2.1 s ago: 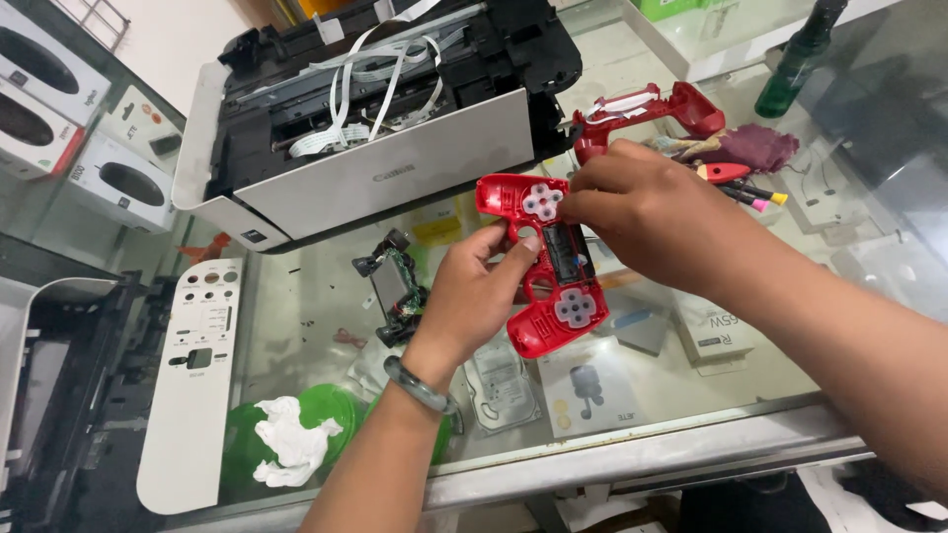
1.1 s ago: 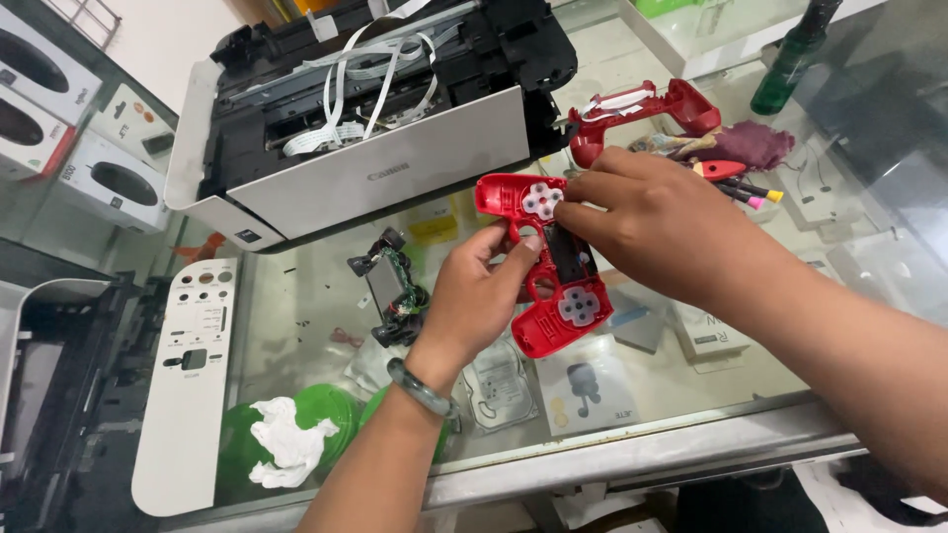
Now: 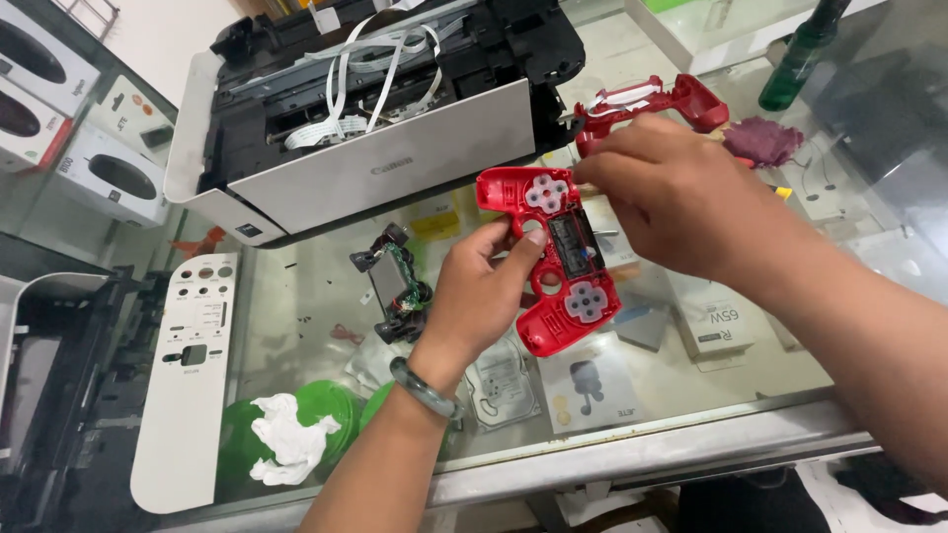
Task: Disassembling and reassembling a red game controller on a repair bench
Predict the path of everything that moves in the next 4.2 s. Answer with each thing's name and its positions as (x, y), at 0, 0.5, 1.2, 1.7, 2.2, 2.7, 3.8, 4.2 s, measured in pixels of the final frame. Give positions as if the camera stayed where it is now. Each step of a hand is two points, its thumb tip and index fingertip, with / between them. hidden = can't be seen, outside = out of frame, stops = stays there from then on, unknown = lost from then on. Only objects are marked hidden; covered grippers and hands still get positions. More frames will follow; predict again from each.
red controller front shell: (558, 255) (562, 256) (509, 212) (524, 191) (538, 198) stops
left hand: (539, 231)/(546, 251) (542, 232)/(549, 242) (496, 213)/(489, 204) (413, 183)/(491, 192) (419, 213)/(455, 186) (410, 251)/(444, 187) (397, 241)/(444, 179) (397, 190)/(461, 184)
right hand: (610, 174)/(579, 177) (624, 189)/(569, 203) (579, 207)/(577, 246) (597, 173)/(590, 200) (596, 146)/(585, 173) (608, 136)/(574, 166) (614, 126)/(574, 155) (605, 147)/(580, 164)

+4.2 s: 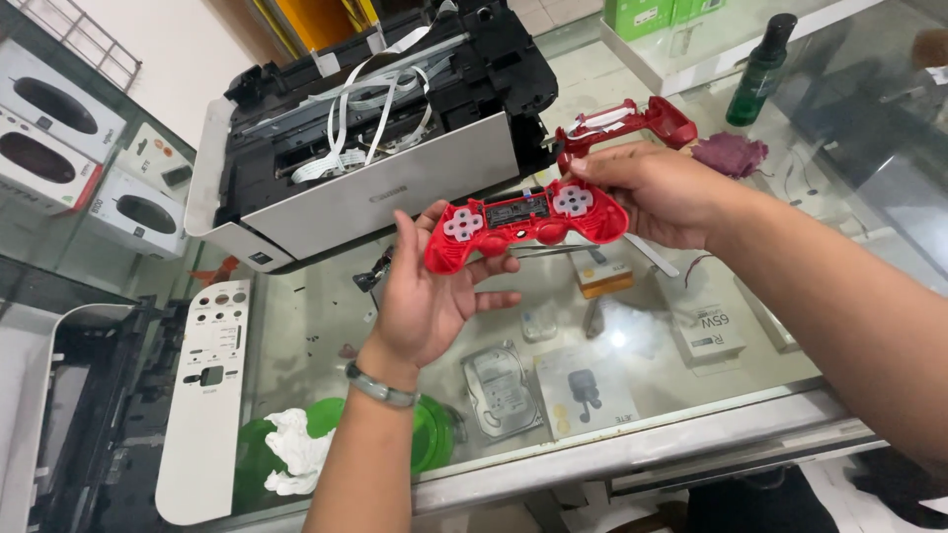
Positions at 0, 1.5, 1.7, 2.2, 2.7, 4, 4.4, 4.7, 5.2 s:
red controller front shell: (518, 219) (526, 242) (523, 240) (523, 241) (524, 238) (536, 243) (535, 243) (545, 212) (646, 148)
left hand: (392, 216)/(450, 207) (464, 234)/(490, 233) (463, 232)/(490, 231) (463, 232)/(491, 228) (461, 231)/(492, 227) (463, 232)/(493, 227) (469, 228)/(498, 224) (462, 227)/(498, 208) (508, 248)/(528, 227)
right hand: (581, 168)/(560, 183) (549, 257)/(551, 252) (550, 257)/(542, 246) (547, 262)/(534, 258) (562, 250)/(539, 246) (555, 266)/(541, 256) (549, 237)/(564, 261) (576, 203)/(571, 231) (686, 154)/(674, 143)

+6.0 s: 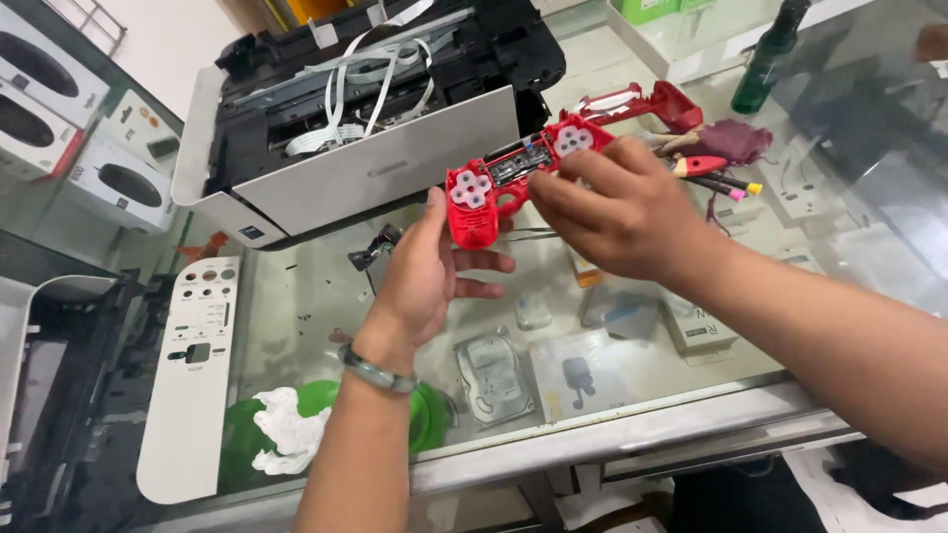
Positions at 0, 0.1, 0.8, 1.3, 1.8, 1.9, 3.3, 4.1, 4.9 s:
red controller front shell: (526, 175) (517, 183) (447, 167) (449, 168) (533, 215) (535, 220) (546, 282) stops
controller circuit board and frame assembly: (379, 261) (379, 261) (379, 261) (379, 261) (379, 261) (379, 261) (379, 261) (379, 261) (399, 281)
left hand: (438, 189)/(507, 197) (431, 189)/(492, 211) (362, 182)/(402, 197) (368, 184)/(408, 204) (458, 212)/(487, 244) (461, 214)/(490, 249) (497, 257)/(485, 287) (373, 203)/(398, 184) (384, 262)/(374, 236)
right hand: (537, 194)/(540, 187) (533, 196)/(536, 211) (638, 133)/(616, 101) (645, 98)/(628, 93) (617, 165)/(594, 188) (616, 172)/(593, 190) (595, 232)/(600, 256) (602, 154)/(613, 157) (579, 181)/(595, 179)

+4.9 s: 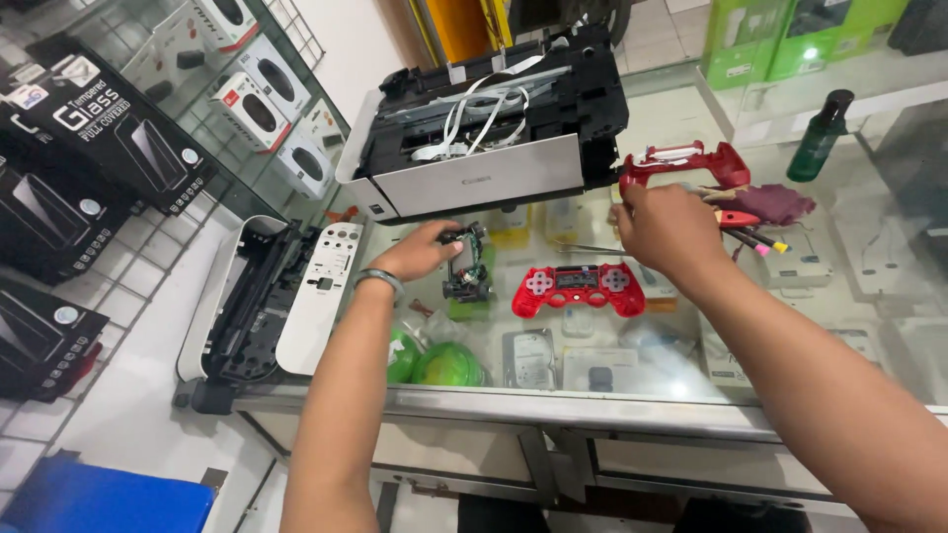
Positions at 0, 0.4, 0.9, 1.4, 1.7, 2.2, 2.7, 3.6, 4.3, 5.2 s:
controller circuit board and frame assembly: (467, 262) (465, 260) (507, 181) (555, 188) (554, 186) (550, 183) (552, 184) (547, 178) (560, 205) (576, 205)
left hand: (460, 247)/(458, 227) (459, 245)/(452, 211) (505, 180)/(487, 126) (530, 187)/(501, 156) (529, 198)/(497, 148) (541, 200)/(495, 140) (542, 196)/(506, 167) (534, 200)/(530, 184) (540, 209)/(563, 204) (548, 223)/(569, 199)
right hand: (620, 212)/(637, 213) (615, 215)/(625, 215) (593, 204)/(588, 192) (596, 214)/(595, 185) (597, 210)/(591, 183) (596, 218)/(602, 188) (594, 216)/(597, 190) (594, 209)/(584, 173) (600, 212)/(589, 199) (624, 187)/(608, 197)

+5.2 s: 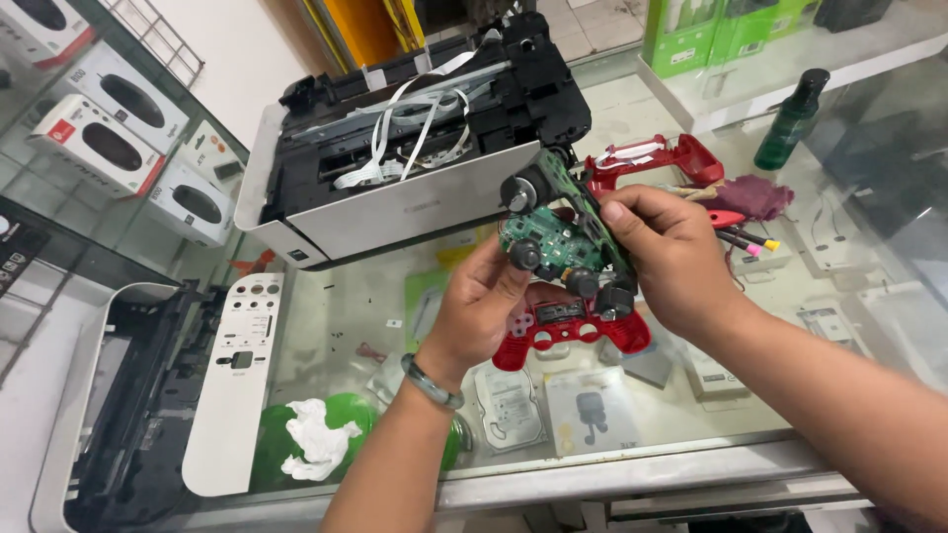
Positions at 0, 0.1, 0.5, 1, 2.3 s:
controller circuit board and frame assembly: (563, 240) (562, 238) (563, 248) (558, 251) (568, 262)
left hand: (529, 265)/(548, 229) (528, 265)/(544, 225) (521, 272)/(538, 226) (516, 283)/(528, 208) (544, 276)/(561, 236)
right hand: (609, 205)/(591, 219) (611, 203)/(596, 215) (601, 217)/(587, 225) (602, 220)/(587, 228) (594, 261)/(595, 237)

